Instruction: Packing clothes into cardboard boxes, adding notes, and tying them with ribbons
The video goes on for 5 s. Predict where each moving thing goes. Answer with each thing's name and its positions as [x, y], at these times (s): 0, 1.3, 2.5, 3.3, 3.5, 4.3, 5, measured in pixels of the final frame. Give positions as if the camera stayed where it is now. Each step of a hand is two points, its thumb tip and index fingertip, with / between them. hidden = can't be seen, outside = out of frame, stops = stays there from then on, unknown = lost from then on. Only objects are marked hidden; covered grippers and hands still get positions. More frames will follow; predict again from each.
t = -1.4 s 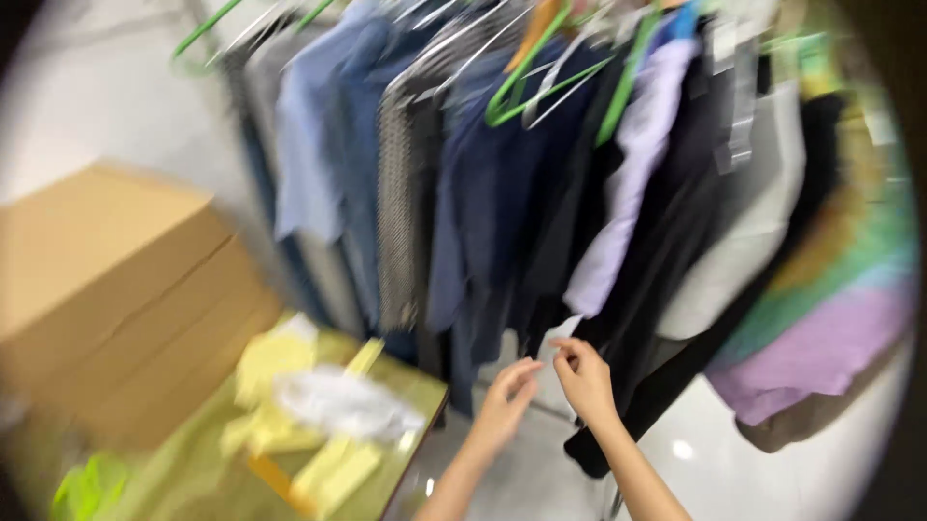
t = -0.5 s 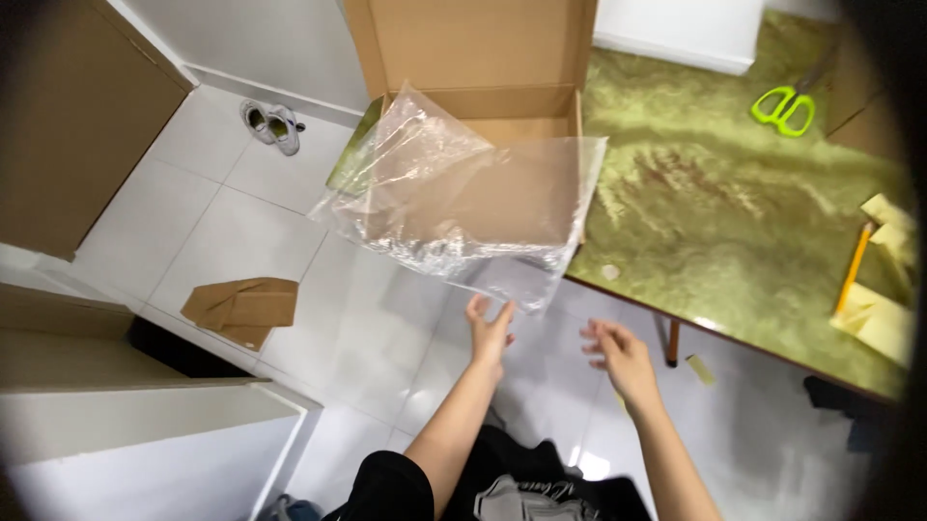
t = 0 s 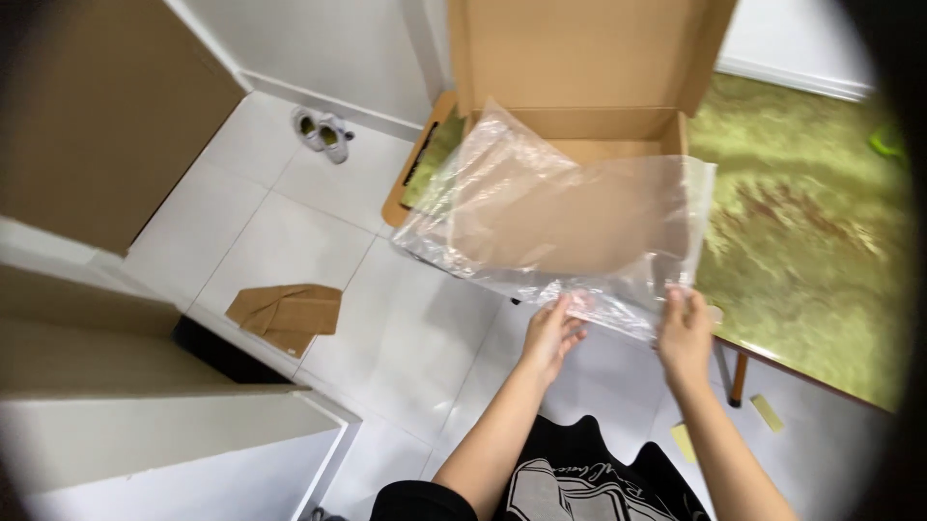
clear plastic bag: [558, 224] [557, 250] [567, 226] [709, 298] [702, 292] [607, 224] [635, 246]
left hand: [570, 290]/[573, 301] [417, 266]/[419, 257] [378, 219]/[385, 238] [677, 214]/[664, 229] [710, 194]/[702, 200] [518, 117]/[479, 152] [536, 269]/[525, 276]
right hand: [675, 293]/[667, 290] [726, 255]/[720, 249] [735, 196]/[725, 209] [719, 245]/[709, 261] [715, 205]/[712, 220] [814, 175]/[800, 187] [768, 146]/[756, 158]

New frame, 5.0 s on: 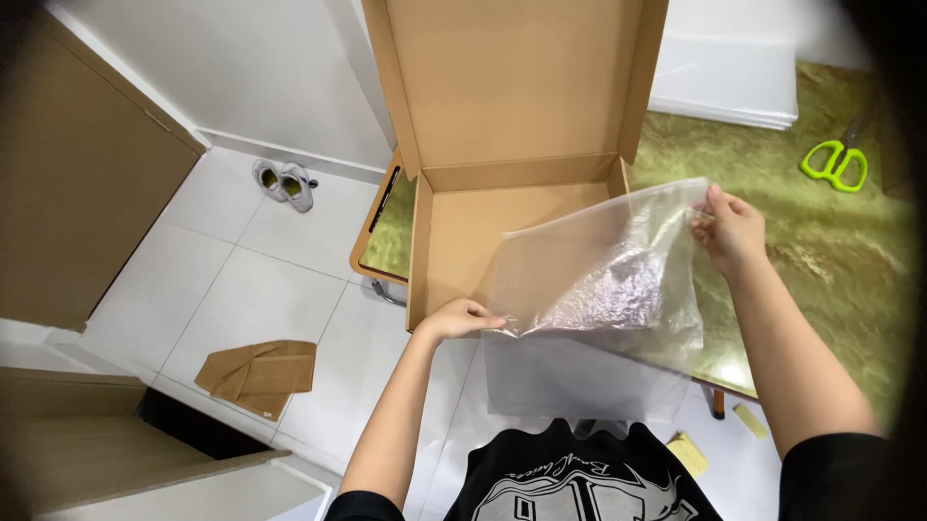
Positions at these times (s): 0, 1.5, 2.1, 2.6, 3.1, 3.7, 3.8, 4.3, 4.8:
clear plastic bag: [597, 297] [651, 288] [653, 282] [615, 303] [613, 305] [742, 318] [797, 306] [843, 263] [840, 266]
left hand: [506, 323]/[497, 329] [496, 227]/[483, 234] [512, 212]/[480, 234] [512, 287]/[511, 292] [519, 295]/[510, 290] [635, 265]/[639, 256] [679, 250]/[682, 239] [748, 265]/[709, 269] [725, 282]/[724, 280]
right hand: [709, 184]/[701, 195] [906, 250]/[887, 254] [812, 263]/[824, 221] [724, 277]/[727, 266] [708, 348]/[705, 352] [809, 374]/[806, 366] [860, 368]/[858, 362] [824, 330]/[813, 333] [907, 303]/[911, 301]

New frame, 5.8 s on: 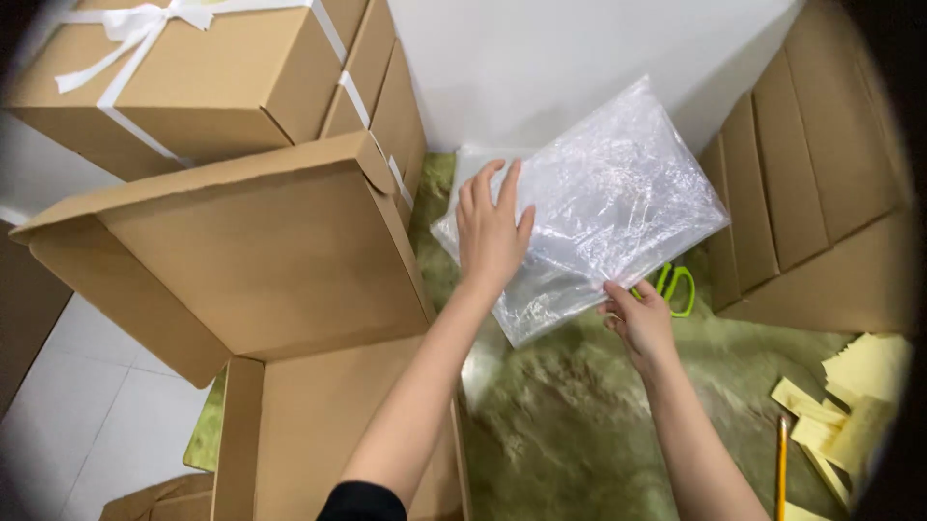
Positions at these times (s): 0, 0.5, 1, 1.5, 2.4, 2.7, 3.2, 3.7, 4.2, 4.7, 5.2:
clear plastic bag: [594, 210] [542, 184] [530, 198] stops
plain cardboard box with hinged lid: [311, 347] [311, 347] [311, 347] [311, 347] [333, 373] [338, 400] [347, 437] [334, 438] [319, 449] [263, 463] [244, 492]
left hand: [528, 211]/[515, 165] [512, 314]/[512, 303] [520, 343]/[519, 322] [451, 410]/[449, 388] [221, 515]/[225, 480] [222, 503]/[228, 467] [184, 488]/[200, 463] outside/[207, 485] outside/[167, 485] outside outside
right hand: [606, 286]/[613, 277] [539, 232]/[551, 231] [542, 286]/[541, 283] [538, 387]/[530, 375] [385, 341]/[411, 295] [405, 409]/[428, 373] [456, 502]/[499, 447] outside outside/[462, 477] [403, 520]/[419, 451] outside/[407, 472]

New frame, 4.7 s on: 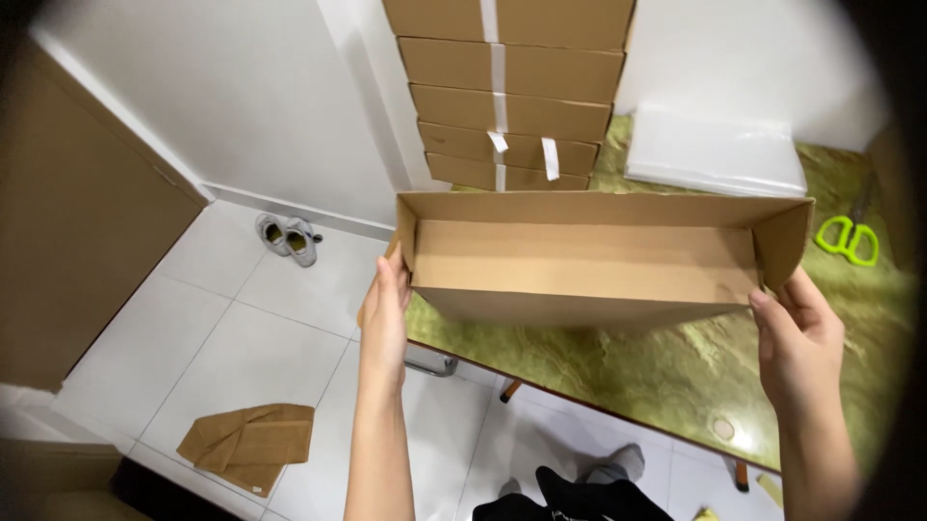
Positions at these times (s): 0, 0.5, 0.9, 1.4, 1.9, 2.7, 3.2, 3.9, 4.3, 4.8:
plain cardboard box with hinged lid: [591, 263] [594, 271] [612, 277] [613, 280] [601, 287] [854, 256] outside outside outside outside
left hand: [380, 261]/[399, 240] [400, 245]/[391, 203] [409, 246]/[412, 214] [424, 256]/[441, 248] [437, 291]/[425, 260] [700, 261]/[677, 226] outside outside outside outside
right hand: [755, 297]/[767, 246] [780, 283]/[780, 246] [839, 267]/[835, 226] [835, 271]/[790, 249] [785, 296]/[792, 262] outside outside outside outside outside

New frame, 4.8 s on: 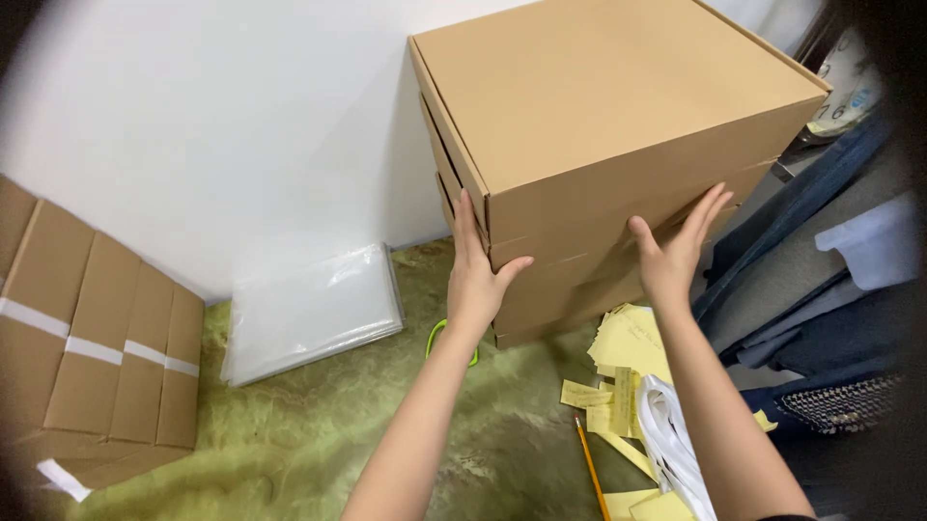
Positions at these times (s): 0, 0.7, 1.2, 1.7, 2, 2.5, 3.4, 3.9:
cardboard box tied with white ribbon: [12, 232] [12, 232] [12, 232] [12, 232] [12, 232] outside outside outside
left hand: [532, 257]/[459, 188] [283, 459]/[270, 437] outside outside outside outside outside outside
right hand: [631, 218]/[723, 178] [376, 430]/[384, 403] outside outside outside outside outside outside

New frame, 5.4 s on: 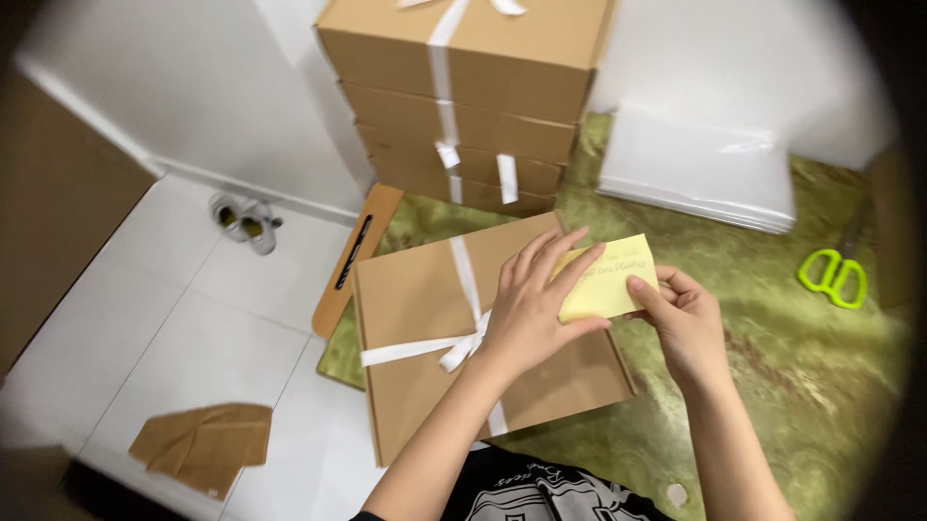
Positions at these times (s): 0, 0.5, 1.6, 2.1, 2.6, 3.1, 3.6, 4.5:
yellow paper note: [608, 278] [648, 295] [612, 299] [617, 299] [627, 298] [627, 301] [630, 328] [744, 379]
left hand: [607, 328]/[601, 245] [638, 328]/[630, 271] [590, 302]/[591, 286] [594, 299]/[597, 284] [594, 285]/[593, 282] [592, 286]/[594, 288] [598, 305]/[597, 313] [693, 354]/[691, 357]
right hand: [631, 281]/[632, 271] [664, 285]/[665, 282] [646, 291]/[667, 261] [647, 293]/[667, 264] [658, 295]/[680, 268] [664, 300]/[674, 270] [628, 314]/[631, 314] [742, 365]/[753, 352]

